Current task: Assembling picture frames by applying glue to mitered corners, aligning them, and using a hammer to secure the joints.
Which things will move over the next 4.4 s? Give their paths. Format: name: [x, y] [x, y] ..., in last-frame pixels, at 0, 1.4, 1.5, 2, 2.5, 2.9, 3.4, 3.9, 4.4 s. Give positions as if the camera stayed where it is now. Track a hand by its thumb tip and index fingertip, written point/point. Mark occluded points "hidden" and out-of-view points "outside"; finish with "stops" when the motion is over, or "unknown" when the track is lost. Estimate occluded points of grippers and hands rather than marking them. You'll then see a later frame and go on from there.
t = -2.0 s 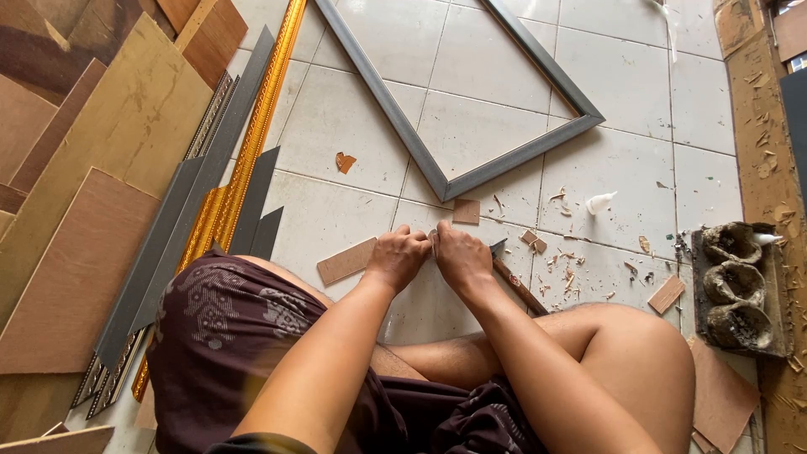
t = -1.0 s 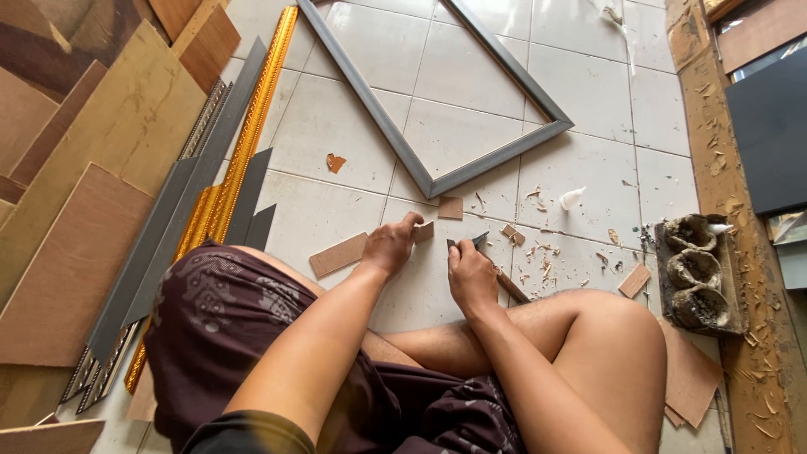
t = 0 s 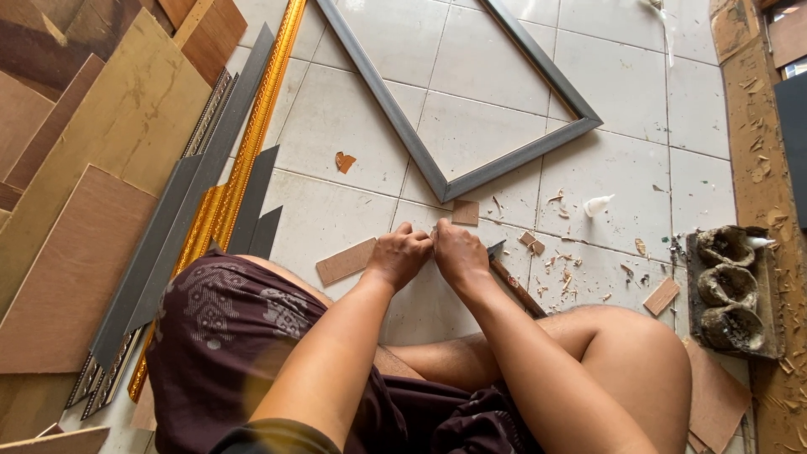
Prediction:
flat metal cutter blade: [435, 232] [448, 277] [453, 281] [465, 294] [465, 294] [454, 282] [456, 271] [481, 241] [458, 249]
plywood triangle: hidden hidden hidden [453, 256] [465, 236] stops
left hand: [430, 251]/[427, 253] [427, 248]/[426, 247] [425, 249]/[427, 244] [441, 253]/[443, 251] [425, 238]/[419, 236] [433, 245]/[424, 244] [426, 246]/[433, 256] [443, 250]/[450, 242] [441, 240]/[423, 237]
right hand: [438, 235]/[443, 241] [453, 277]/[455, 283] [455, 281]/[460, 284] [452, 254]/[455, 252] [482, 252]/[490, 235] [460, 290]/[462, 287] [461, 278]/[462, 275] [476, 244]/[480, 238] [452, 265]/[458, 248]

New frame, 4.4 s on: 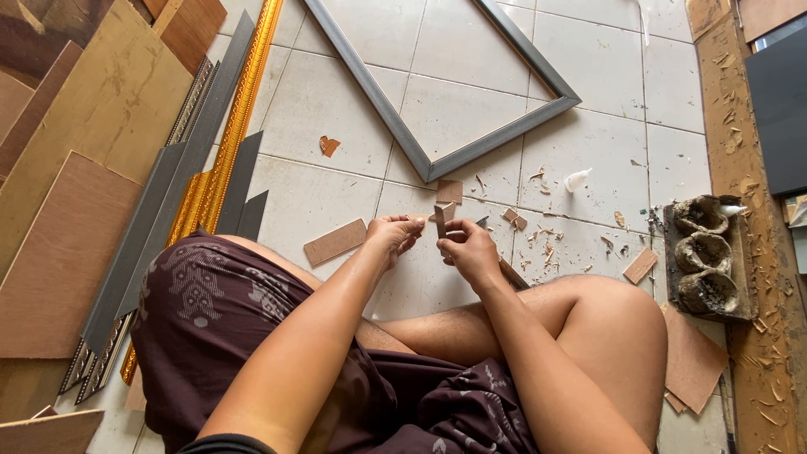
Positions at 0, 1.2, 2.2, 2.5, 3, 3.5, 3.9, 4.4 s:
flat metal cutter blade: [441, 227] [426, 239] stops
left hand: [426, 221]/[408, 219] [404, 230]/[405, 239] stops
right hand: [437, 244]/[442, 227] [444, 251]/[429, 242] [443, 250]/[432, 241] [438, 250]/[427, 250] [441, 251]/[431, 242] [441, 248]/[430, 241] [440, 249]/[429, 241] [439, 252]/[427, 247]

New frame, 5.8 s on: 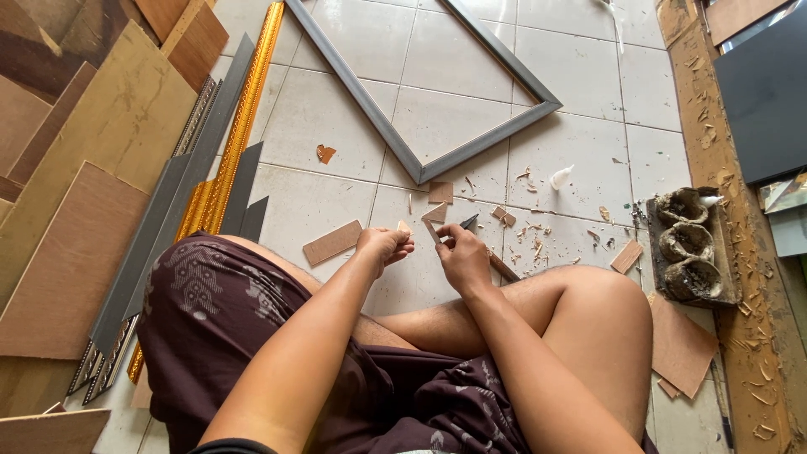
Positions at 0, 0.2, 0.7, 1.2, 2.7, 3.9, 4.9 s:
flat metal cutter blade: [432, 233] [427, 235] [420, 242] [418, 242] [417, 231] [438, 253] [438, 253]
trimmed plywood triangle: [403, 228] [407, 234] [407, 237] [407, 237] [410, 238] [429, 184] [436, 167]
left hand: [408, 234]/[406, 237] [406, 231]/[402, 241] [401, 237]/[406, 248] [400, 236]/[403, 249] [403, 234]/[400, 247] [435, 174]/[429, 199] [408, 197]/[422, 165]
right hand: [439, 247]/[436, 235] [437, 247]/[430, 234] [432, 249]/[419, 245] [432, 246]/[419, 246] [427, 241]/[419, 236] [434, 188]/[431, 180] [445, 165]/[445, 160]

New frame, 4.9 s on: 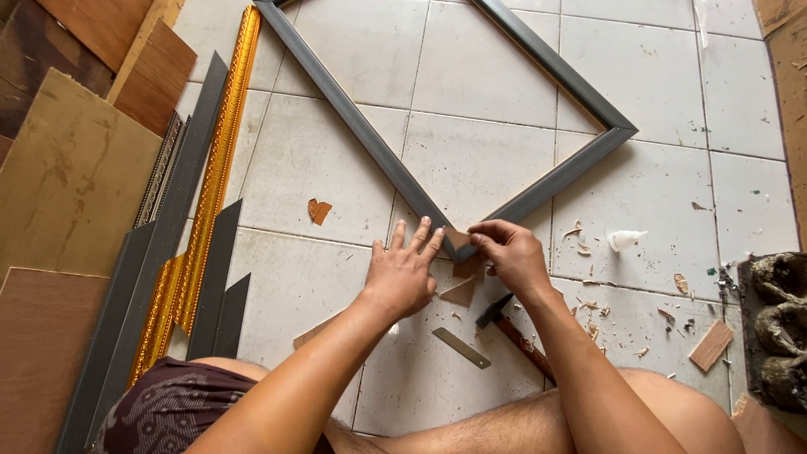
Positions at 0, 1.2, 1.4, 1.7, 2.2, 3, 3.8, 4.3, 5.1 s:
trimmed plywood triangle: [458, 237] [469, 251] [469, 252] [468, 252] [467, 250] [442, 238] [442, 237] [441, 236] [436, 229]
small white glue bottle: [623, 240] [623, 240] [623, 240] [623, 240] [630, 238] [489, 273] [486, 268] [492, 270] [473, 274]
left hand: [422, 280]/[439, 232] [440, 294]/[462, 251] [438, 293]/[461, 251] [436, 288]/[460, 250] [448, 303]/[473, 256] [442, 288]/[452, 244] [443, 287]/[453, 245] [445, 287]/[452, 244] [434, 277]/[446, 235]
right hand: [469, 236]/[470, 228] [483, 251]/[478, 243] [482, 251]/[478, 244] [480, 250]/[476, 242] [611, 228]/[632, 225] [480, 275]/[487, 273] [478, 268]/[483, 271] [482, 269]/[490, 273] [462, 270]/[471, 281]

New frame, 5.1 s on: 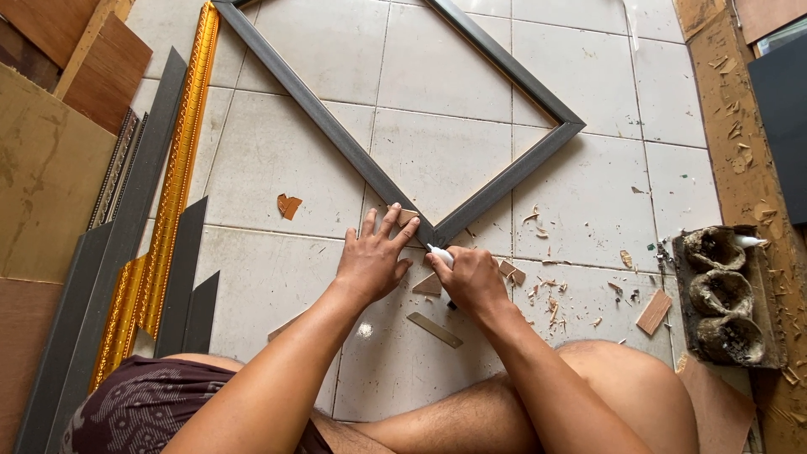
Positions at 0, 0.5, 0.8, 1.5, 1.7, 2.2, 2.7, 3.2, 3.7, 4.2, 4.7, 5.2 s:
trimmed plywood triangle: [406, 218] [401, 213] [391, 219] [434, 237] stops
small white glue bottle: [443, 256] [445, 254] [561, 212] [572, 224] stops
left hand: [406, 265]/[416, 223] [400, 247]/[407, 216] [392, 227]/[392, 210] [421, 233]/[420, 219] [422, 233]/[422, 220] [425, 231]/[421, 219] [408, 238]/[410, 220] [406, 258]/[429, 234] [406, 258]/[429, 238] [406, 258]/[427, 238] [406, 260]/[426, 242] [408, 265]/[428, 239]
right hand: [432, 255]/[442, 266] [433, 251]/[444, 264] [553, 218]/[555, 215] [434, 250]/[453, 221] [434, 253]/[444, 230] [433, 254]/[446, 230] [434, 251]/[452, 219] [434, 254]/[453, 219] [435, 255]/[453, 220] [435, 256]/[447, 227] [444, 265]/[436, 242] [458, 263]/[435, 246]

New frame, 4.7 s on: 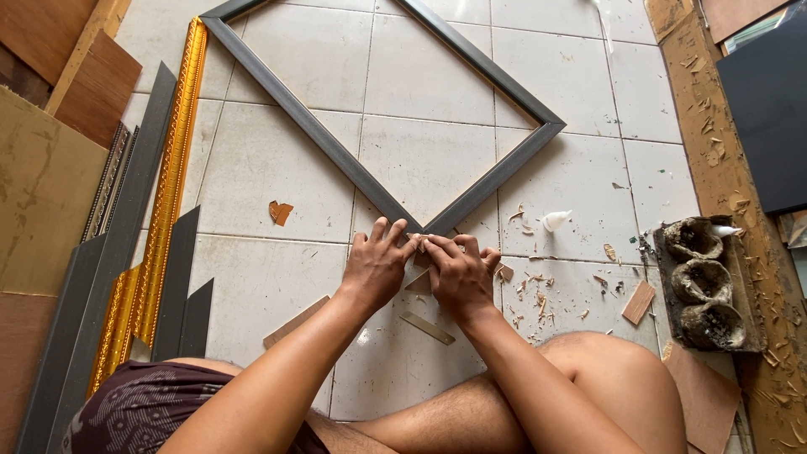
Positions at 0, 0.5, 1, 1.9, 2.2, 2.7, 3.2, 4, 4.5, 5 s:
grey picture frame: [382, 69] [382, 69] [382, 69] [382, 69] [382, 69] [382, 69] [385, 62] [384, 61] [408, 71] [461, 89]
trimmed plywood triangle: [421, 243] [421, 244] [422, 245] [422, 241] [423, 242] [423, 240] [420, 235] [424, 238] [420, 250] [356, 205]
left hand: [396, 261]/[414, 243] [398, 266]/[417, 240] [397, 269]/[415, 237] [400, 269]/[414, 225] [397, 265]/[415, 228] [401, 239]/[378, 224] [413, 216]/[409, 229] [423, 215]/[413, 226] [422, 241]/[412, 239] [337, 190]/[341, 188]
right hand: [433, 264]/[424, 243] [446, 262]/[423, 246] [452, 262]/[425, 247] [432, 238]/[432, 232] [432, 237]/[438, 229] [459, 233]/[455, 240] [430, 220]/[427, 238] [436, 212]/[434, 242] [462, 201]/[466, 204] [565, 198]/[546, 197]

